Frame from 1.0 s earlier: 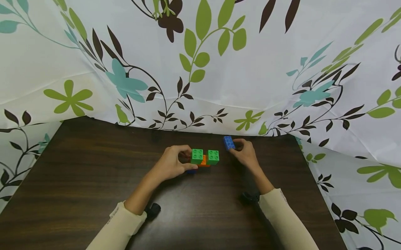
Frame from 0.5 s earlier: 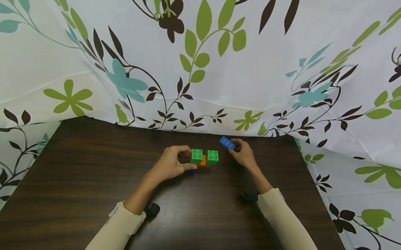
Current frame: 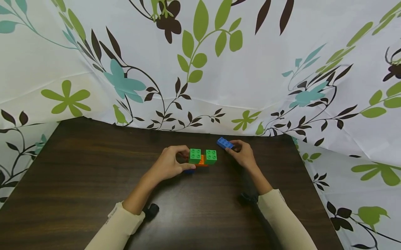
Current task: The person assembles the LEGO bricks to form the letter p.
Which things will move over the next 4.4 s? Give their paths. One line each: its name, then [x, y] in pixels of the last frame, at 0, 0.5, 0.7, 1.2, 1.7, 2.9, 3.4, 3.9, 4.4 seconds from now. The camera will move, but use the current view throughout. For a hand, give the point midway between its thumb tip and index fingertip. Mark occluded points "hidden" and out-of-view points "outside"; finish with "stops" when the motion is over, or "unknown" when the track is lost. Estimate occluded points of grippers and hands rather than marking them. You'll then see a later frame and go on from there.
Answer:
light blue 2x4 LEGO brick: [225, 144] [225, 143] [224, 143] [223, 142] [220, 141] [204, 150] stops
left hand: [191, 165] [191, 165] [191, 164] [191, 165] [192, 164] [199, 154] stops
right hand: [228, 146] [228, 145] [228, 145] [227, 144] [225, 143] [207, 152] [205, 153] stops

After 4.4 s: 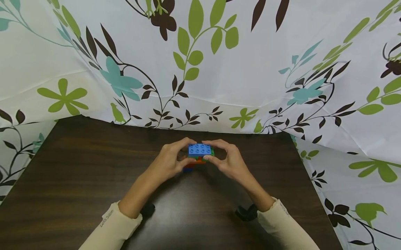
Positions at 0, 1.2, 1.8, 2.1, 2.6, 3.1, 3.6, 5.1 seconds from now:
light blue 2x4 LEGO brick: [199, 150] [199, 149] [200, 143] [200, 140] [196, 140] [196, 140] [197, 140] [191, 140]
left hand: [194, 154] [189, 159] [190, 154] [190, 152] [188, 151] [188, 150] [188, 148] [183, 147]
right hand: [201, 152] [206, 154] [211, 151] [210, 150] [207, 152] [206, 153] [205, 152] [201, 149]

